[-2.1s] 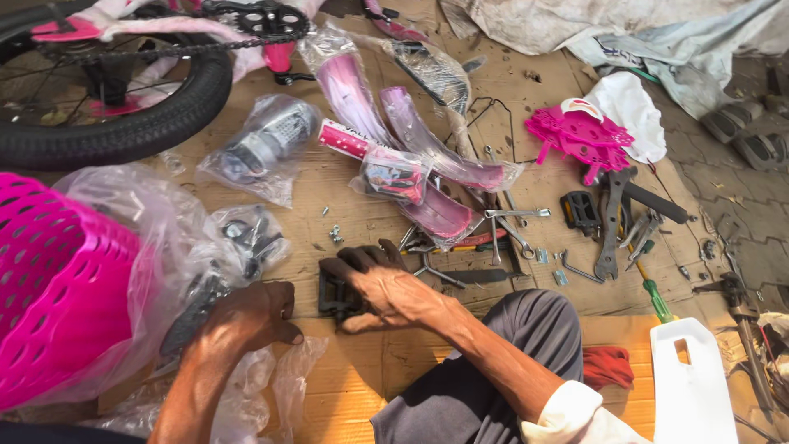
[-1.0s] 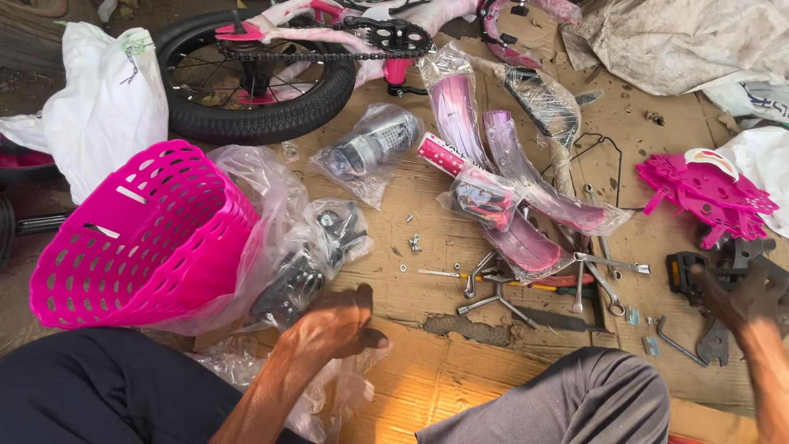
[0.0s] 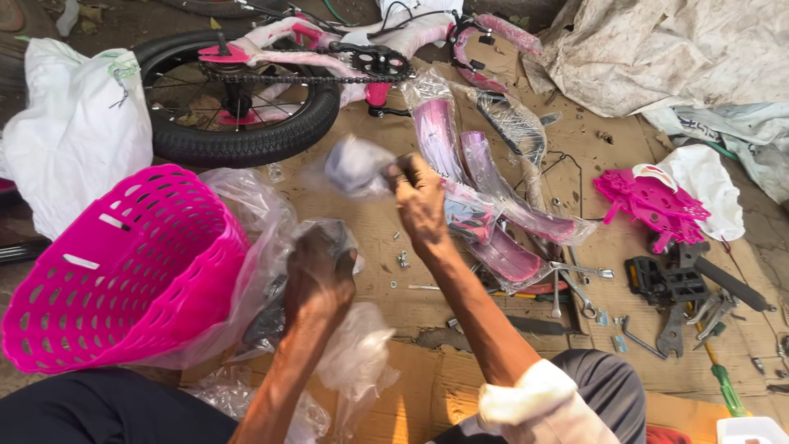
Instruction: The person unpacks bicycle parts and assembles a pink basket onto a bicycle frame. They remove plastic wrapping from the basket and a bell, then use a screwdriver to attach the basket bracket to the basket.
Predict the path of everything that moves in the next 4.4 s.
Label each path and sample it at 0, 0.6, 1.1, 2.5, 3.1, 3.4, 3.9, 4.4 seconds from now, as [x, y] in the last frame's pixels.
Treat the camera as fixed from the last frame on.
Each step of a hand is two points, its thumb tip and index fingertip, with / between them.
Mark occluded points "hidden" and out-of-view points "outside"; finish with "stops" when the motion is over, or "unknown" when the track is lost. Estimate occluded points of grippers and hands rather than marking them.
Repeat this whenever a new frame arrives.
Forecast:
grey water bottle: [357, 166] [400, 263] [372, 262] [369, 285] [400, 268] [395, 286] [410, 276] [390, 270]
clear plastic bottle wrapper: [351, 169] [402, 254] [369, 257] [360, 271] [395, 259] [387, 274] [403, 266] [365, 345]
pink polka-dot handlebar pad: [441, 177] [441, 177] [437, 173] [718, 377] stops
left hand: [358, 254]/[323, 234] [382, 253]/[375, 257] [355, 249]/[341, 260] [359, 255]/[359, 251] [383, 271]/[391, 279] [333, 246]/[345, 249] [423, 300]/[413, 276] [405, 298]/[388, 265]
right hand: [387, 170]/[388, 178] [432, 229]/[416, 230] [435, 185]/[444, 152] [371, 259]/[366, 238] [427, 217]/[424, 220] [424, 239]/[416, 199] [443, 201]/[428, 219] [398, 300]/[386, 308]

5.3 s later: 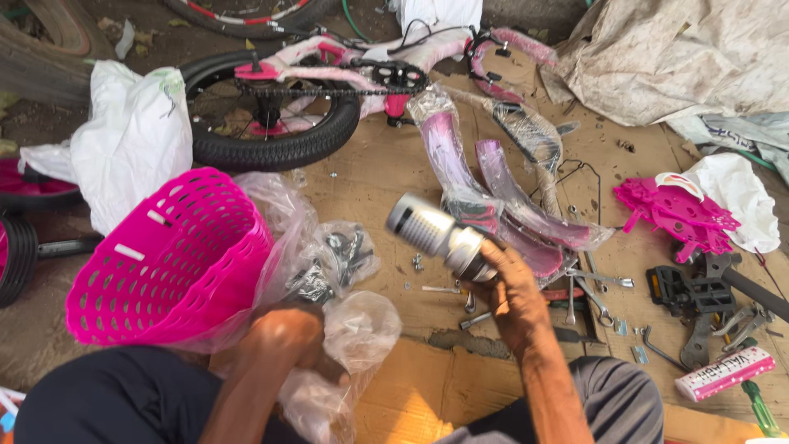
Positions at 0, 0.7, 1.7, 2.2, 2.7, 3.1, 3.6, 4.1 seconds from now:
grey water bottle: [432, 231] [399, 236] [361, 236] [353, 232] [361, 233] [381, 227] [342, 228] [349, 236]
black bottle cap with clear cover: [481, 261] [452, 261] [420, 265] [409, 260] [421, 266] [432, 256] [421, 251] [379, 304]
clear plastic bottle wrapper: [351, 339] [347, 319] stops
left hand: [343, 391]/[304, 348] [387, 253]/[357, 210] [359, 222]/[354, 218] [353, 218]/[347, 215] [355, 212]/[360, 216] [411, 234]/[362, 201] [314, 201]/[337, 209] [322, 205]/[348, 214]
right hand: [493, 242]/[476, 236] [462, 239]/[438, 241] [412, 271]/[419, 245] [432, 252]/[427, 238] [418, 268]/[413, 244] [426, 250]/[411, 249] [413, 268]/[447, 245] [381, 274]/[381, 249]

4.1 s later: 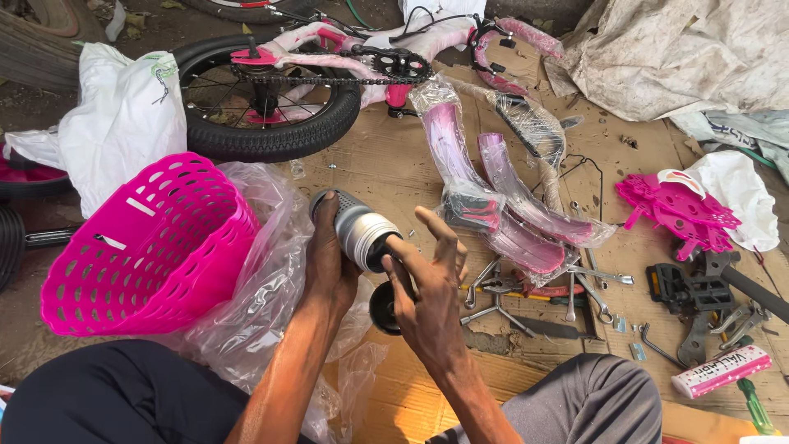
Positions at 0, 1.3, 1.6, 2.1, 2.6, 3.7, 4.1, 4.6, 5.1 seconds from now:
grey water bottle: [354, 228] [347, 227] [414, 225] [398, 223] [344, 218] [332, 235] stops
small metal bolt: hidden hidden hidden hidden hidden hidden [437, 269] [431, 260] [427, 256]
left hand: [327, 196]/[353, 206] [310, 188]/[328, 190] [445, 254]/[389, 191] [426, 223]/[343, 175] [336, 185]/[297, 192] [409, 263]/[410, 256] [440, 275]/[429, 271] [418, 260]/[425, 254] [413, 251]/[405, 245]
right hand: [387, 268]/[388, 243] [484, 268]/[484, 261] [456, 253]/[420, 248] [425, 254]/[403, 247] [428, 260]/[400, 258] [444, 270]/[430, 274] [482, 252]/[437, 249] [449, 259]/[446, 252] [434, 265]/[434, 252]

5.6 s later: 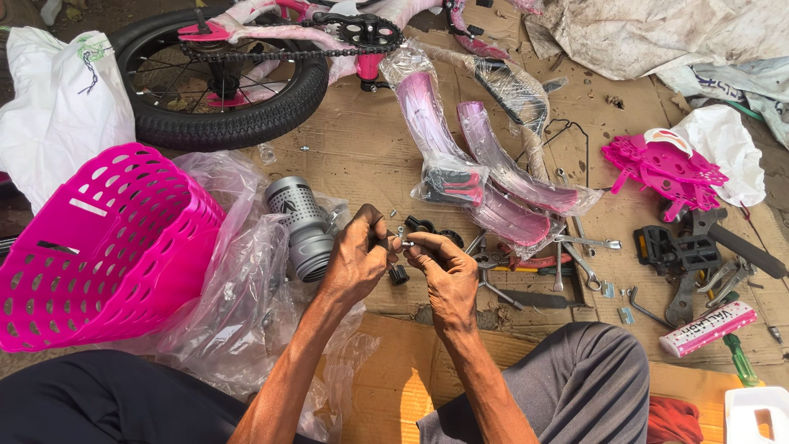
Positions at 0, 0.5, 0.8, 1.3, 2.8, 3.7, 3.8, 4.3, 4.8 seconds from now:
grey water bottle: [301, 226] [301, 226] [301, 226] [301, 226] [328, 214] [361, 220] [362, 217] [380, 217] [648, 190]
black bottle cap with clear cover: hidden hidden hidden hidden [364, 290] [409, 270] [408, 268] [423, 269] [630, 225]
left hand: [392, 237]/[379, 238] [395, 241]/[386, 236] [399, 249]/[391, 239] [403, 244]/[392, 235] [323, 187]/[296, 192] [390, 210]/[319, 188] [389, 212]/[319, 190] [409, 225]/[343, 183] [272, 145]/[272, 145]
right hand: [413, 247]/[411, 236] [416, 242]/[410, 246] [425, 236]/[412, 264] [421, 238]/[407, 257] [369, 321]/[379, 250] [422, 252]/[388, 278] [433, 247]/[387, 282] [453, 241]/[420, 262] [645, 209]/[649, 211]

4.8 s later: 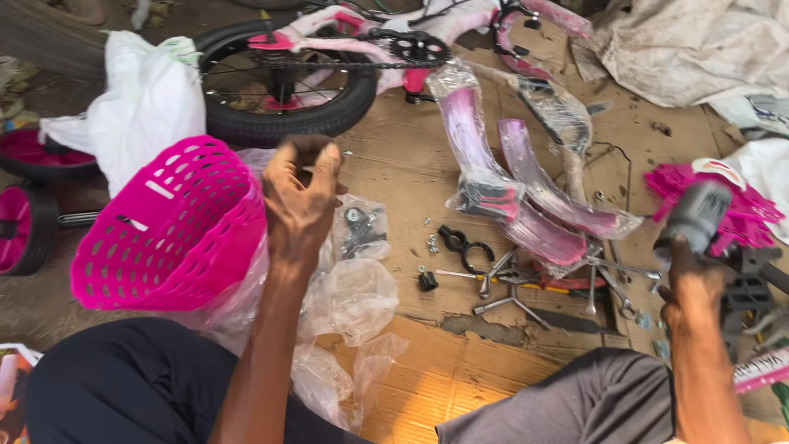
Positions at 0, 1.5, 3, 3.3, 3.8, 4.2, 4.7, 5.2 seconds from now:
grey water bottle: [697, 216] [649, 202] stops
black bottle cap with clear cover: [676, 250] [649, 238] stops
small clear plastic parts bag: [360, 229] [360, 229] [384, 233] [392, 238] [391, 229] [408, 220] [407, 231] [400, 233]
black bicycle bell: [355, 220] [355, 220] hidden hidden hidden [407, 230] [405, 238] [398, 242]
left hand: [334, 147]/[333, 148] [348, 158]/[354, 156] [386, 223]/[379, 228] [396, 232]/[393, 234] [392, 228]/[390, 230] [404, 241]/[407, 249] [379, 225]/[382, 231] [376, 220]/[376, 213]
right hand: [693, 235]/[697, 237] [307, 375]/[299, 353] [396, 241]/[397, 231] [397, 236]/[395, 232] [401, 233]/[400, 233] [416, 227]/[413, 215] [417, 230]/[414, 221] [437, 228]/[430, 223]

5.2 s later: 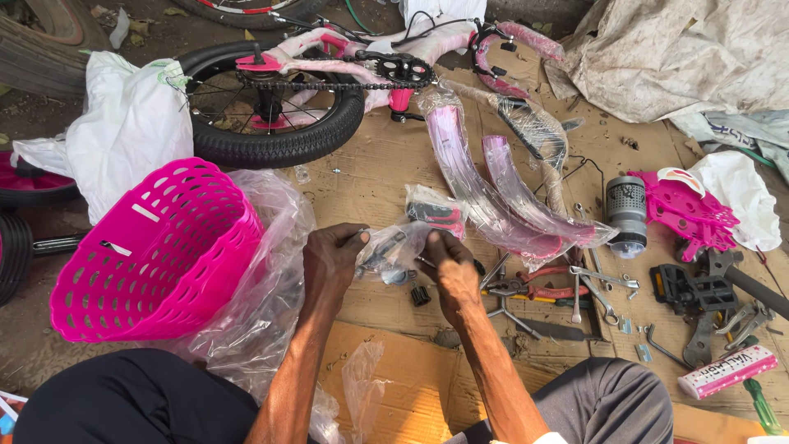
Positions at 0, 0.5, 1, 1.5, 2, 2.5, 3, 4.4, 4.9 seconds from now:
small clear plastic parts bag: [394, 249] [407, 230] [394, 254] hidden hidden hidden hidden hidden hidden
black bicycle bell: [390, 257] [399, 280] [399, 280] [399, 280] [399, 280] [399, 280] [399, 280] hidden hidden
pink plastic basket: [157, 254] [157, 254] [157, 254] [157, 254] [157, 254] [146, 224] [311, 208] [331, 201] [331, 201]
left hand: [369, 236]/[367, 228] [380, 224]/[379, 213] [337, 189]/[344, 183] [175, 146]/[190, 143] [218, 153]/[223, 175] [265, 191]/[237, 215] [274, 281]/[299, 265] [435, 263]/[428, 258] [407, 254]/[416, 267]
right hand: [428, 242]/[421, 237] [440, 228]/[439, 217] [404, 252]/[402, 242] [283, 430]/[256, 413] [334, 339]/[312, 317] [427, 274]/[422, 263] [408, 270]/[402, 260] [446, 257]/[436, 253] [425, 255]/[420, 255]

